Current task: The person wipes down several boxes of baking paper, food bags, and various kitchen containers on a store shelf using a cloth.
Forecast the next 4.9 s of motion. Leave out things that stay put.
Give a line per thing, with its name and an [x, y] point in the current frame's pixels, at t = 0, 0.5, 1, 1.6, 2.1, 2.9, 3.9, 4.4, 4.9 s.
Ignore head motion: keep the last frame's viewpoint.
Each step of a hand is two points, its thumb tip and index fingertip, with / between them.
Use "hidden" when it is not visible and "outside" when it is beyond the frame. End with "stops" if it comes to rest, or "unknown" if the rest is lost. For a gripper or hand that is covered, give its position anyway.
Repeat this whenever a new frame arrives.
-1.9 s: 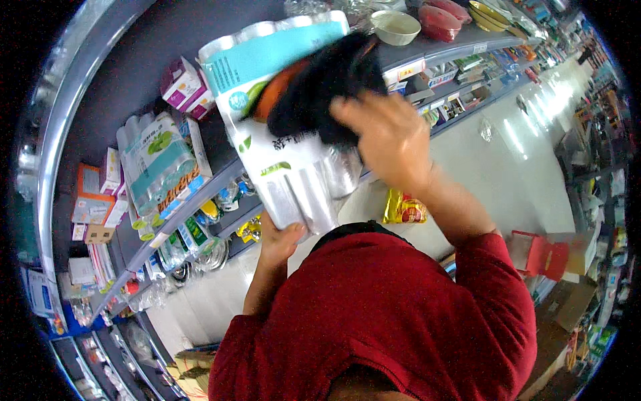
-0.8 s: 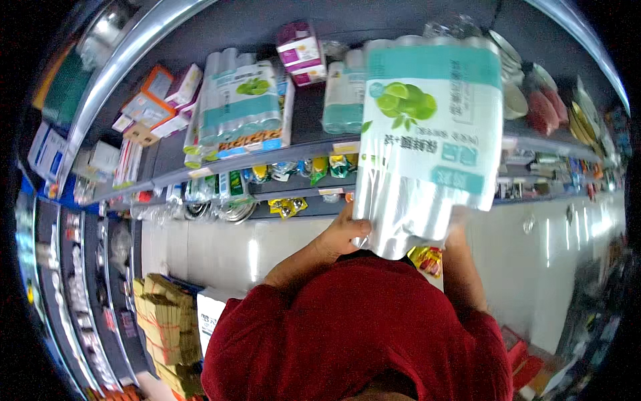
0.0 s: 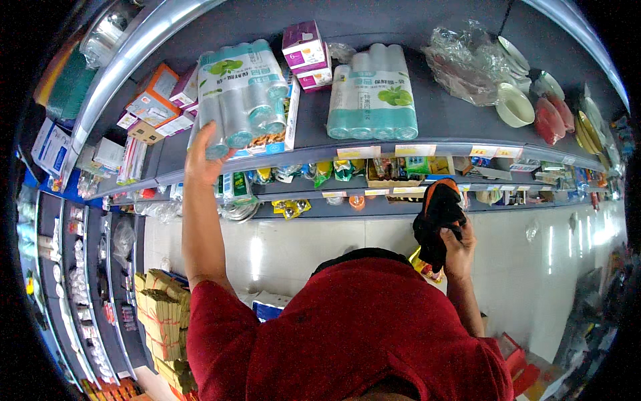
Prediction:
black and orange cloth: [439, 221] [441, 230] [446, 233] [450, 242] [498, 226] [405, 112] [390, 174] [431, 242] [429, 242]
teal and white pack of food bag rolls: [372, 95] [372, 95] [372, 95] [383, 93] [386, 141] [391, 181] [388, 135] [380, 96] [381, 97]
left hand: [205, 123]/[211, 121] [205, 158]/[210, 150] [336, 117]/[316, 109] [357, 101]/[360, 101] [356, 194]/[360, 172] [373, 217]/[374, 197] [358, 206]/[363, 181] [346, 105]/[351, 103] [343, 111]/[333, 94]
right hand: [442, 231]/[450, 212] [445, 235]/[453, 218] [453, 238]/[458, 226] [457, 245]/[462, 232] [496, 234]/[515, 222] [405, 154]/[396, 137] [412, 215]/[397, 194] [442, 253]/[447, 234] [437, 252]/[442, 233]

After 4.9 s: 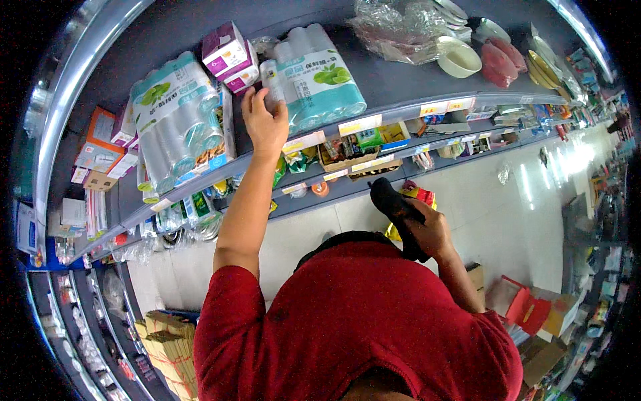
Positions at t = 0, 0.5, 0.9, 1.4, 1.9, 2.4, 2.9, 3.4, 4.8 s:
black and orange cloth: [399, 214] [395, 208] [394, 206] [399, 210] [398, 214] [431, 194] [440, 233] [437, 134] [398, 218]
teal and white pack of food bag rolls: [175, 118] [175, 118] [175, 118] [176, 112] [150, 115] [320, 149] [355, 161] [377, 111] [313, 70]
teal and white pack of food bag rolls: [312, 80] [349, 108] stops
left hand: [278, 104]/[264, 91] [155, 154]/[137, 147] [185, 147]/[153, 136] [181, 175]/[167, 146] [167, 201]/[145, 194] [203, 209]/[198, 178] [240, 137]/[256, 138] [337, 101]/[321, 68] [321, 119]/[320, 81]
right hand: [409, 222]/[410, 202] [405, 213]/[405, 194] [406, 210]/[405, 190] [408, 214]/[409, 197] [406, 218]/[408, 200] [432, 185]/[445, 150] [449, 224]/[435, 169] [413, 184]/[430, 149] [395, 219]/[401, 192]

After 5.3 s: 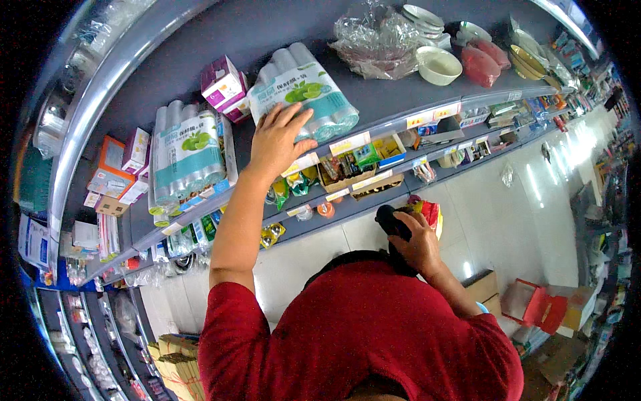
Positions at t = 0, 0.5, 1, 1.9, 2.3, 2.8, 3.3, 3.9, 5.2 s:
black and orange cloth: [395, 233] [397, 231] [403, 230] [399, 224] [411, 213] [404, 218] [407, 226] [401, 233] [438, 227]
teal and white pack of food bag rolls: [301, 92] [298, 90] [290, 80] [299, 87] [298, 93] stops
teal and white pack of food bag rolls: [188, 150] [188, 150] [188, 150] [188, 150] [188, 150] [188, 150] [183, 152] [160, 160] [285, 78]
left hand: [309, 145]/[309, 111] [299, 142]/[307, 115] [286, 122]/[289, 95] [301, 134]/[295, 114] [152, 198]/[139, 207] [159, 196]/[166, 201] [173, 180]/[183, 185] [167, 184]/[151, 191] [315, 124]/[295, 92]
right hand: [394, 238]/[398, 213] [396, 238]/[402, 214] [400, 239]/[405, 215] [400, 221]/[404, 200] [412, 210]/[417, 190] [405, 214]/[410, 193] [408, 221]/[413, 200] [403, 230]/[407, 209] [441, 222]/[446, 205]

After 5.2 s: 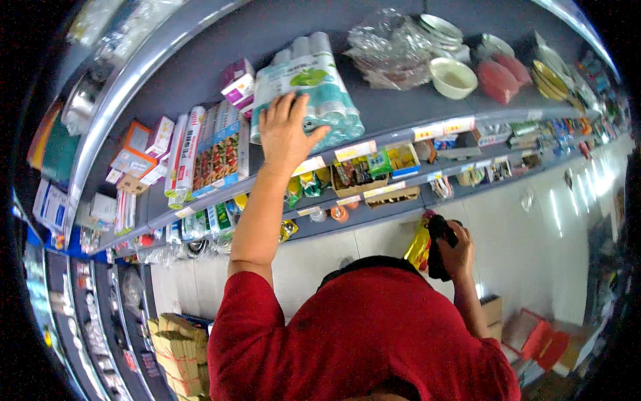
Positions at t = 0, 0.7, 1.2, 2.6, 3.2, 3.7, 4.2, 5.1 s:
black and orange cloth: [439, 244] [421, 236] [419, 240] [404, 161] [433, 190] [478, 223] [449, 254] [457, 268]
purple and white box: [237, 80] [237, 72] [240, 72] [369, 196] [391, 230] [308, 180] [209, 92] [236, 75]
left hand: [323, 128]/[305, 97] [256, 72]/[212, 80] [259, 77]/[227, 79] [367, 221]/[365, 191] [395, 241]/[396, 201] [324, 250]/[253, 194] [211, 99]/[191, 101] [241, 80]/[231, 80]
right hand: [442, 239]/[450, 223] [426, 233]/[434, 216] [422, 237]/[432, 221] [425, 193]/[420, 170] [447, 239]/[448, 223] [487, 226]/[493, 211] [460, 253]/[465, 244] [462, 275]/[472, 265]

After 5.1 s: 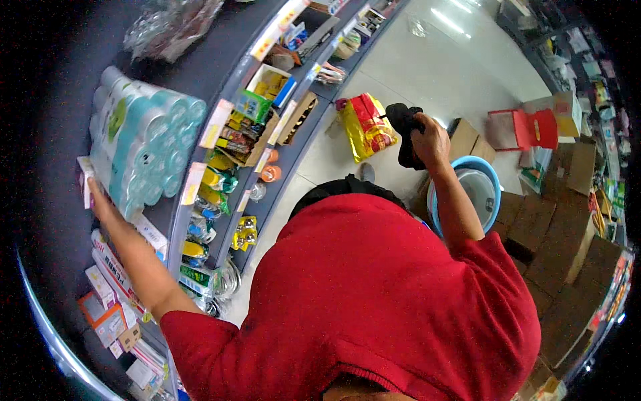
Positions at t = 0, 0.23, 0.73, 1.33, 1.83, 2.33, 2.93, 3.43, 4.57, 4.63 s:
black and orange cloth: [406, 130] [426, 134] [443, 143] [445, 167] [440, 183] [449, 126] [438, 4] [416, 3] outside outside
left hand: [93, 179]/[90, 187] [94, 181]/[96, 180] [189, 154]/[176, 148] [241, 57]/[236, 52] [245, 59]/[239, 53] [227, 61]/[220, 61] [437, 3]/[425, 5] [412, 7]/[410, 4] outside outside
right hand: [416, 133]/[416, 117] [437, 133]/[439, 120] [453, 141]/[452, 130] [455, 162]/[457, 155] [451, 180]/[451, 174] [459, 122]/[460, 116] [451, 1]/outside outside [440, 5]/[433, 5] [438, 12]/[432, 11]

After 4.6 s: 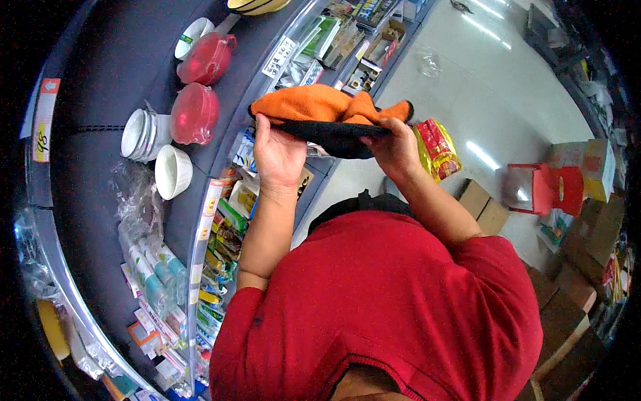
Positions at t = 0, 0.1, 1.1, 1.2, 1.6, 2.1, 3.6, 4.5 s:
black and orange cloth: [329, 118] [328, 117] [371, 122] [374, 114] [352, 123] [296, 138] [364, 67] [323, 83]
left hand: [256, 114]/[277, 94] [252, 114]/[274, 92] [329, 132]/[309, 114] [364, 146]/[345, 114] [326, 137]/[317, 132] [261, 138]/[271, 121] [214, 137]/[182, 143] [217, 151]/[208, 164]
right hand: [381, 122]/[375, 120] [384, 127]/[377, 126] [374, 84]/[355, 89] [372, 81]/[352, 87] [364, 89]/[338, 99] [307, 157]/[302, 97] [369, 61]/[368, 54] [325, 73]/[327, 62]

